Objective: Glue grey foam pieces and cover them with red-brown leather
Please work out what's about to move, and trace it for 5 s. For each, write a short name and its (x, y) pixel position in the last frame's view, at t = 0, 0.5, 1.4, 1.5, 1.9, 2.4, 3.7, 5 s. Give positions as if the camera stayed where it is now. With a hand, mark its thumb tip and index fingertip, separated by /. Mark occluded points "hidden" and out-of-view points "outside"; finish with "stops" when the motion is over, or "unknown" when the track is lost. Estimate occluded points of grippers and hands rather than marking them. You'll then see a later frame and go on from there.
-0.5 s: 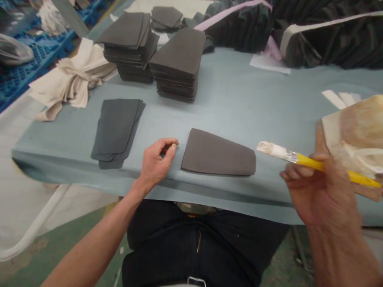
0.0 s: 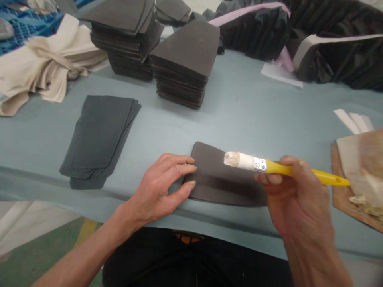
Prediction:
yellow-handled glue brush: (286, 170) (260, 142) (223, 109) (221, 109) (219, 110) (220, 109) (239, 112) (267, 121)
left hand: (191, 180)/(198, 173) (188, 172)/(198, 171) stops
right hand: (292, 156)/(276, 164) (261, 132)/(254, 141) (219, 92)/(219, 112) (216, 93)/(216, 113) (211, 95)/(215, 116) (211, 97)/(214, 116) (229, 101)/(230, 122) (252, 112)/(251, 131)

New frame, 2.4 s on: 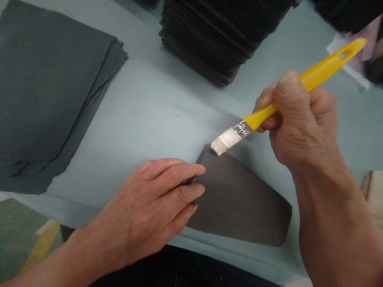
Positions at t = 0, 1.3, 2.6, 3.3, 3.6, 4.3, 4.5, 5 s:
yellow-handled glue brush: (284, 100) (320, 118) (344, 141) (360, 157) (372, 167) (381, 178) outside outside
left hand: (190, 195)/(202, 194) (186, 195)/(201, 191) (187, 192)/(202, 188) (185, 193)/(207, 190) (183, 192)/(208, 188) (183, 190)/(207, 186) (183, 190)/(203, 185) (185, 186)/(201, 178)
right hand: (288, 66)/(255, 109) (331, 87)/(278, 126) (325, 118)/(302, 148) (339, 133)/(323, 165) (364, 145)/(325, 170) (359, 156)/(342, 181) (366, 164)/(346, 187) outside/(370, 207)

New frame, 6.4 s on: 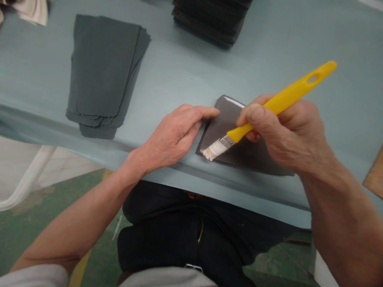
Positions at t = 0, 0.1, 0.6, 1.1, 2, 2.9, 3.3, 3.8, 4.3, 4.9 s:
yellow-handled glue brush: (268, 109) (272, 109) (294, 110) (321, 115) (360, 124) outside outside outside outside outside
left hand: (199, 124)/(221, 118) (200, 124)/(222, 118) (206, 130)/(221, 122) (210, 131)/(223, 128) (211, 133)/(223, 126) (209, 134)/(225, 125) (209, 131)/(218, 124) (209, 130)/(213, 123) (209, 129)/(213, 122) (209, 129)/(215, 126)
right hand: (244, 106)/(238, 132) (249, 106)/(240, 131) (269, 108)/(254, 134) (304, 112)/(274, 137) (351, 122)/(301, 141) (373, 124)/(325, 147) outside/(340, 149) (380, 133)/(358, 154) outside/(361, 154) outside

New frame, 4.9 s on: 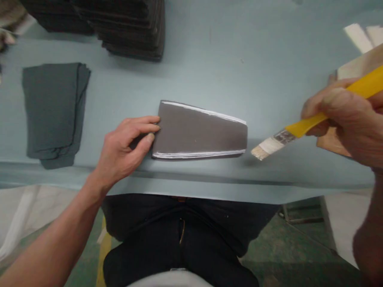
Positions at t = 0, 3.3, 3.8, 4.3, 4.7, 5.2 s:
yellow-handled glue brush: (326, 113) hidden hidden hidden hidden (284, 226)
red-brown leather piece with dark grey backing: (51, 108) outside (122, 123) (98, 202) (181, 262) (210, 243)

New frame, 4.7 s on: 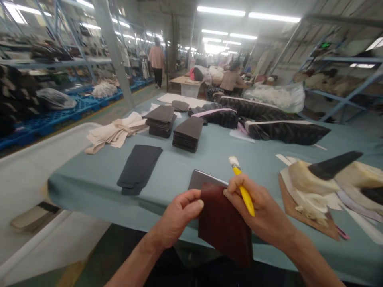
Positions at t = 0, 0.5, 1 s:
yellow-handled glue brush: (242, 187) (256, 210) (268, 243)
red-brown leather piece with dark grey backing: (224, 223) (234, 233) (220, 245)
left hand: (203, 201)/(214, 198) (230, 216)/(232, 219) (198, 216)/(200, 216)
right hand: (226, 189)/(231, 198) (240, 213)/(243, 219) (248, 247)/(258, 250)

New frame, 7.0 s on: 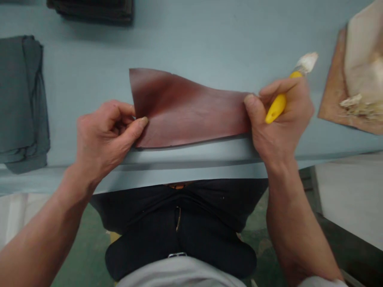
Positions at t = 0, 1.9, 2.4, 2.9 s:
yellow-handled glue brush: (290, 88) (288, 80) (286, 81) (290, 78)
left hand: (142, 122)/(136, 122) (138, 122)/(127, 124) unknown
right hand: (247, 100)/(258, 99) (245, 100)/(253, 96) (242, 100)/(252, 96) (233, 106)/(247, 100)

